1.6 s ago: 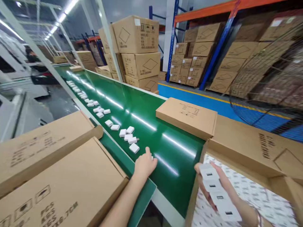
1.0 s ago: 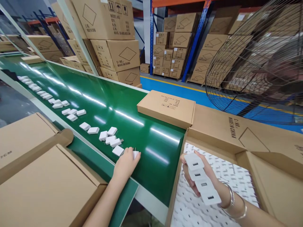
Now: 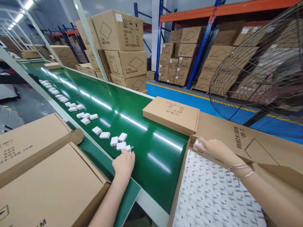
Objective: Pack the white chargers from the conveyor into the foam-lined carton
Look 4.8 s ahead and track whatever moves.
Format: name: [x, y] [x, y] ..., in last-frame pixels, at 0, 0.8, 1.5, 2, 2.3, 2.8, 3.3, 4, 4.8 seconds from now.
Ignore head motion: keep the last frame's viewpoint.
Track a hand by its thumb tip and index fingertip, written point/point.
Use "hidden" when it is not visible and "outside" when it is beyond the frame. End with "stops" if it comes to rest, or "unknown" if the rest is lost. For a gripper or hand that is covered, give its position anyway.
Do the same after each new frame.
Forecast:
stack of four white chargers: [128, 150] [144, 165] [154, 167] [154, 166] [155, 166] [154, 158] [147, 163] [228, 193] [228, 191]
pair of white chargers: [101, 133] [101, 133] [101, 133] [101, 133] [101, 133] [101, 133] [134, 153] [149, 148] [154, 152]
left hand: [132, 152]/[126, 155] [144, 168]/[141, 161] [157, 175]/[153, 164] [154, 171]/[157, 160] [155, 172]/[153, 161] [148, 166]/[149, 155] [134, 157]/[134, 153] [149, 152]/[146, 144] [153, 158]/[150, 146]
right hand: [196, 145]/[200, 144] [135, 150]/[135, 147] [127, 146]/[132, 138] unknown

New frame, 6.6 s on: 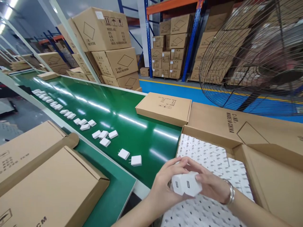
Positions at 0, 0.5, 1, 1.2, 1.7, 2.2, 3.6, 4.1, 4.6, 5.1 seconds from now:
pair of white chargers: [186, 184] [233, 149] hidden hidden hidden hidden hidden hidden hidden hidden
stack of four white chargers: [130, 158] [134, 159] [132, 160] [133, 158] [131, 161] [131, 165] [141, 152] [183, 168] [192, 167] [190, 129]
left hand: [195, 196]/[189, 171] [133, 165]/[139, 159] [126, 161]/[135, 158] [134, 162]/[137, 156] [138, 168]/[139, 156] [140, 166]/[143, 157] [135, 159]/[138, 160] [137, 159]/[140, 159] stops
right hand: [197, 175]/[184, 166] [230, 144]/[230, 146] [208, 138]/[207, 140] [167, 136]/[166, 134] [116, 143]/[117, 140] [111, 150]/[116, 145] [141, 151]/[146, 149] [191, 145]/[183, 159] [194, 145]/[186, 160] [189, 130]/[196, 129]

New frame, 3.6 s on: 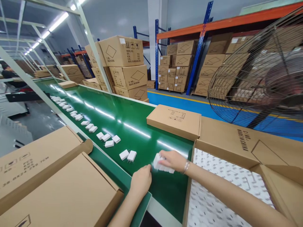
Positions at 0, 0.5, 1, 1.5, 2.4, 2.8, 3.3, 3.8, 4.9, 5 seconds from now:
stack of four white chargers: [162, 164] [219, 183] [226, 184] [210, 144] hidden hidden hidden hidden hidden hidden
stack of four white chargers: [128, 155] [128, 155] [128, 155] [128, 155] [143, 163] [146, 166] [149, 171] [144, 157] [164, 155] [166, 158]
left hand: [148, 171]/[151, 172] [150, 171]/[152, 172] [151, 171]/[152, 172] [152, 170]/[152, 172] [148, 165]/[150, 166] [137, 170]/[142, 163] [143, 174]/[144, 167] [140, 163]/[136, 157] [133, 163]/[134, 160] [132, 161]/[134, 158]
right hand: [158, 163]/[161, 162] [211, 160]/[204, 175] [214, 161]/[207, 176] [204, 144]/[211, 144] [218, 146]/[221, 153] [197, 138]/[201, 139] [182, 145]/[177, 144] [151, 158]/[151, 152] [164, 162]/[161, 154] [166, 163]/[163, 155]

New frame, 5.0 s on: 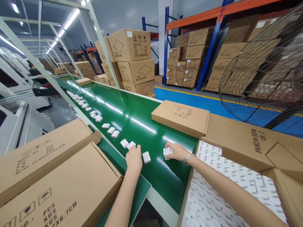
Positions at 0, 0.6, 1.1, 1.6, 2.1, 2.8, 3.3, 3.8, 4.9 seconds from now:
stack of four white chargers: [168, 152] [170, 157] [169, 154] [163, 160] [195, 168] [223, 187] [241, 155] [237, 157] hidden
pair of white chargers: [128, 144] [128, 144] [128, 144] [128, 144] [130, 152] [149, 153] [157, 155] [220, 178] [276, 168]
left hand: [135, 153]/[138, 150] [147, 160]/[152, 155] [162, 158]/[164, 153] [156, 164]/[159, 164] [143, 154]/[143, 152] [145, 156]/[143, 153] [149, 162]/[152, 157] [205, 195]/[209, 182] [189, 192]/[184, 200]
right hand: [167, 158]/[165, 150] [171, 163]/[168, 154] [168, 160]/[166, 151] [162, 166]/[161, 157] [198, 154]/[188, 158] [226, 166]/[207, 171] [237, 155]/[237, 151] [231, 156]/[232, 149] [262, 159]/[264, 163]

